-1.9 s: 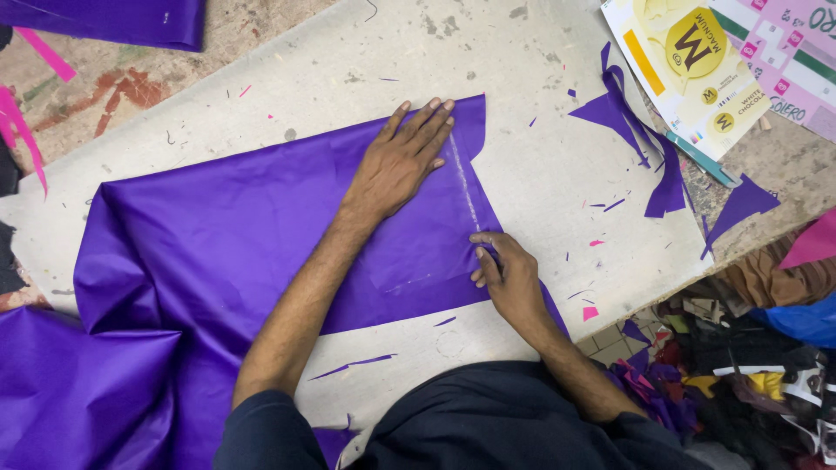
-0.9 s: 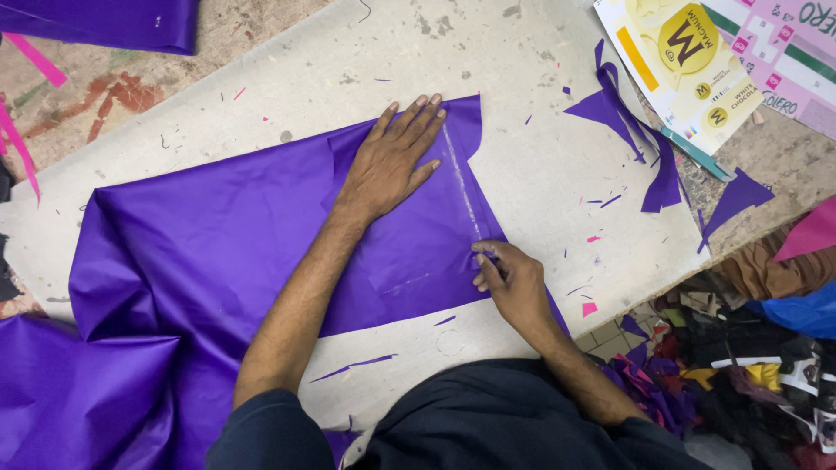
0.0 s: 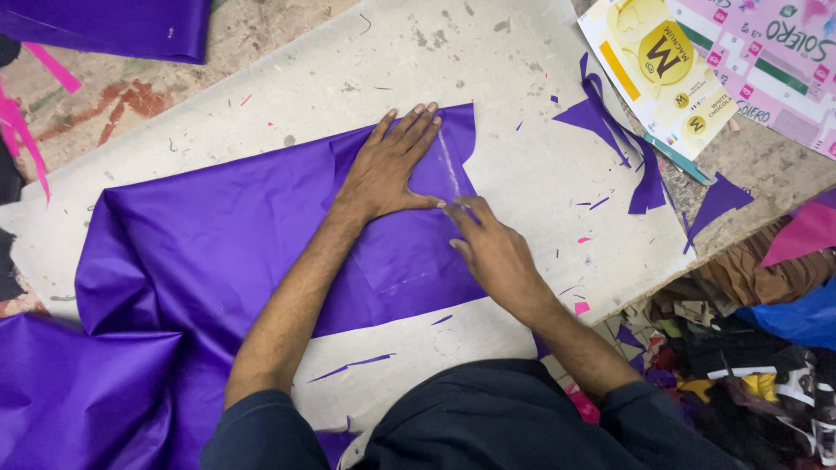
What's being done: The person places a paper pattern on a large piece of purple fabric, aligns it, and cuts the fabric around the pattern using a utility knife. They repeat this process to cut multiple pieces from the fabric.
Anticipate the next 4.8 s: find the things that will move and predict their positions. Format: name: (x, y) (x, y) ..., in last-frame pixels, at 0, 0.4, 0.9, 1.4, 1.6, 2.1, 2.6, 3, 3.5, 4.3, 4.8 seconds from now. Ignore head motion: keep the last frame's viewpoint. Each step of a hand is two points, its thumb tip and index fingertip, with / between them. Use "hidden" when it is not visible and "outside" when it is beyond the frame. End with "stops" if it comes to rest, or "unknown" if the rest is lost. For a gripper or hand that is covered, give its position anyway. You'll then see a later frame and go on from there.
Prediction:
large purple fabric sheet: (196, 298) (196, 298) (196, 298) (196, 298) (196, 298) (190, 297) (189, 298) (192, 297) (184, 303) (185, 315) (185, 315)
left hand: (444, 209)/(437, 118) (441, 206)/(432, 115) (441, 205)/(422, 119) (391, 196)/(363, 137) (367, 175)/(332, 134) (338, 142)/(330, 139) (333, 138)/(327, 137) (340, 140)/(323, 118) (282, 231)/(217, 199) (390, 176)/(366, 134) (404, 225)/(372, 133)
right hand: (456, 246)/(454, 208) (448, 232)/(434, 154) (450, 230)/(427, 132) (448, 233)/(408, 132) (449, 232)/(401, 137) (449, 232)/(400, 137) (450, 233)/(401, 138) (452, 231)/(402, 137) (455, 233)/(404, 138) (452, 233)/(403, 131) (458, 235)/(404, 134)

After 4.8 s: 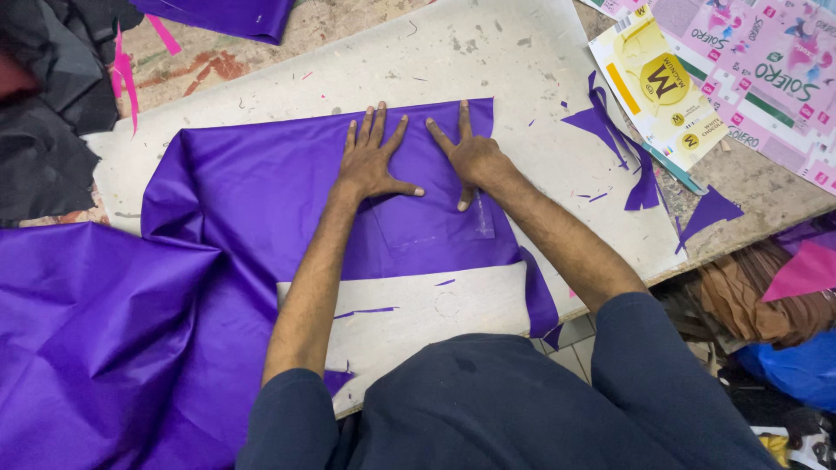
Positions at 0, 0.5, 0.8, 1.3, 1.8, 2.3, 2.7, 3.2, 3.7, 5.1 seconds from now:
teal utility knife: (673, 168) (673, 168) (673, 168) (673, 168) (673, 168) (673, 168) (661, 147) (481, 121) (475, 117) (478, 137)
left hand: (421, 199)/(404, 117) (404, 222)/(405, 115) (442, 165)/(440, 94) (457, 168)/(455, 109) (463, 201)/(459, 100) stops
right hand: (468, 213)/(431, 120) (482, 216)/(430, 126) (486, 214)/(435, 129) (479, 210)/(457, 141) (497, 270)/(488, 235) (656, 163)/(650, 149) (674, 144)/(679, 142) (475, 127)/(482, 107) (467, 118)/(472, 101) (470, 140)/(478, 125)

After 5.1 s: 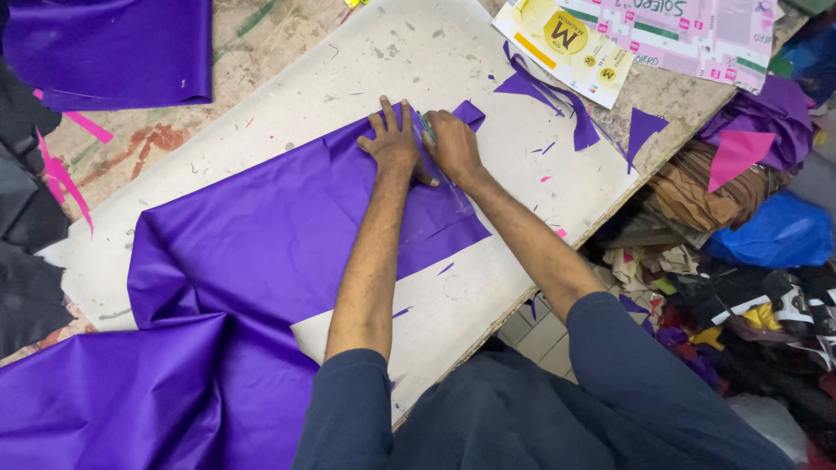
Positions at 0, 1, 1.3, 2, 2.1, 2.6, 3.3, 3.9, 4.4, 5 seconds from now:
teal utility knife: (427, 127) (503, 165) (540, 177) (375, 88) (358, 98) (336, 106) (340, 112) (339, 151) (344, 144) (339, 116)
curved purple fabric offcut: (468, 116) (468, 116) (533, 189) (550, 202) stops
left hand: (435, 186)/(403, 97) (435, 187)/(403, 97) (435, 186)/(402, 90) (434, 179)/(398, 127) (435, 177)/(395, 125) (437, 175)/(397, 132) (433, 167)/(365, 152) (434, 168)/(354, 164) (432, 166)/(353, 166) (431, 163)/(350, 159)
right hand: (423, 130)/(425, 114) (504, 183)/(505, 169) (537, 154)/(526, 158) (372, 106)/(368, 99) (360, 119)/(356, 111) (340, 128)/(337, 117) (340, 128)/(335, 114) (340, 161)/(326, 158) (341, 163)/(328, 163) (348, 133)/(334, 145)

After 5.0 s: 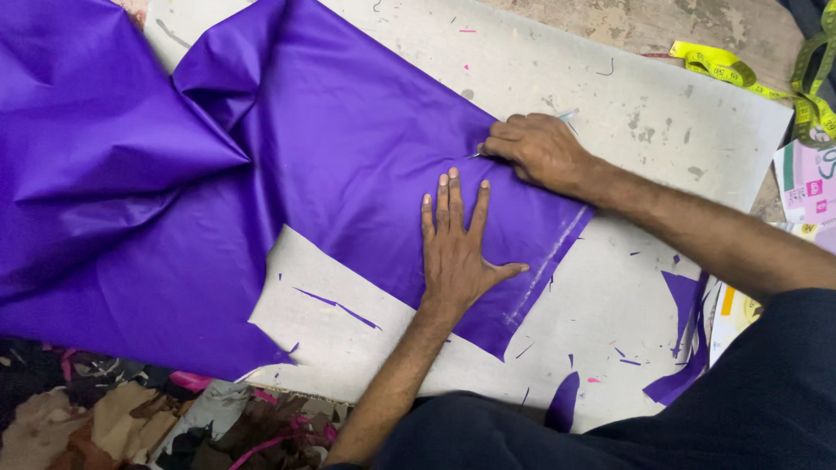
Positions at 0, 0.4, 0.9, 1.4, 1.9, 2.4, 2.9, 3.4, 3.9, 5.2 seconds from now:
teal utility knife: (522, 134) (636, 29) (507, 388) (437, 210) (436, 214) (393, 385) (545, 415) (452, 305) (441, 297) (528, 367)
left hand: (531, 268)/(482, 181) (530, 271)/(483, 183) (487, 183)/(484, 169) (461, 183)/(485, 182) (446, 186)/(479, 191) (465, 198)/(476, 190) (435, 240)/(468, 226) (409, 303)/(431, 269) (414, 301)/(429, 276) (400, 269)/(433, 266)
right hand: (508, 153)/(486, 147) (572, 75)/(560, 68) (503, 389)/(503, 356) (432, 214)/(448, 192) (432, 211)/(442, 191) (389, 388)/(400, 362) (539, 411)/(549, 384) (452, 310)/(436, 294) (446, 306)/(432, 292) (526, 378)/(519, 358)

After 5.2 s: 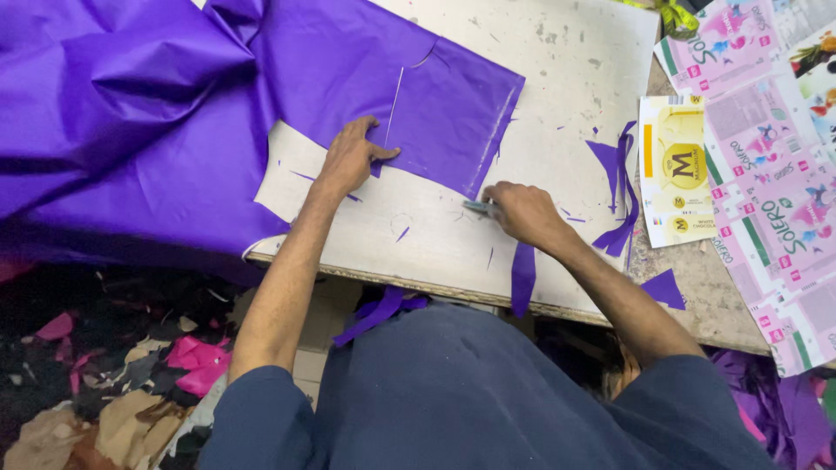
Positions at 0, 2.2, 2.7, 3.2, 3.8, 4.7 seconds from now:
large purple fabric sheet: (216, 91) (199, 85) (189, 81) (190, 81) (164, 90) (230, 72)
right hand: (484, 225)/(477, 213) (423, 59)/(433, 31) (423, 64)/(434, 38) (420, 54)/(437, 37) (395, 50)/(438, 17) (456, 168)/(462, 141)

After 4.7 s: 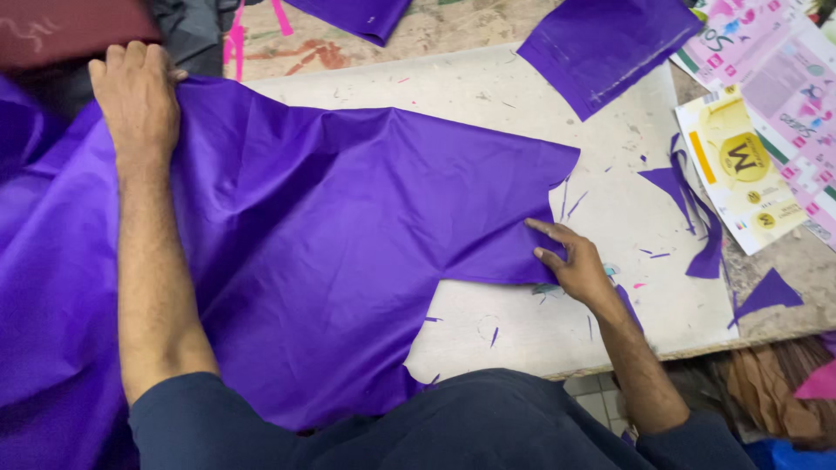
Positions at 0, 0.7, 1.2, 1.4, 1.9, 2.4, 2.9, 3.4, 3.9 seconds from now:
large purple fabric sheet: (281, 248) (289, 258) (276, 277) (280, 278) (282, 283) (288, 264) (314, 252) stops
teal utility knife: (604, 272) (604, 272) (624, 273) (634, 279) stops
left hand: (177, 70)/(163, 70) (460, 242)/(459, 196) (448, 263)/(440, 218) (439, 268)/(433, 224) (391, 287)/(390, 248) (313, 309)/(285, 266) (312, 288)/(295, 268) (478, 256)/(480, 216) (466, 280)/(470, 257)
right hand: (531, 252)/(526, 221) (567, 308)/(564, 278) (630, 295)/(631, 281) (572, 333)/(563, 310) (563, 370)/(556, 346) (552, 381)/(553, 343) (556, 369)/(556, 337) (573, 278)/(570, 258) (699, 17)/outside

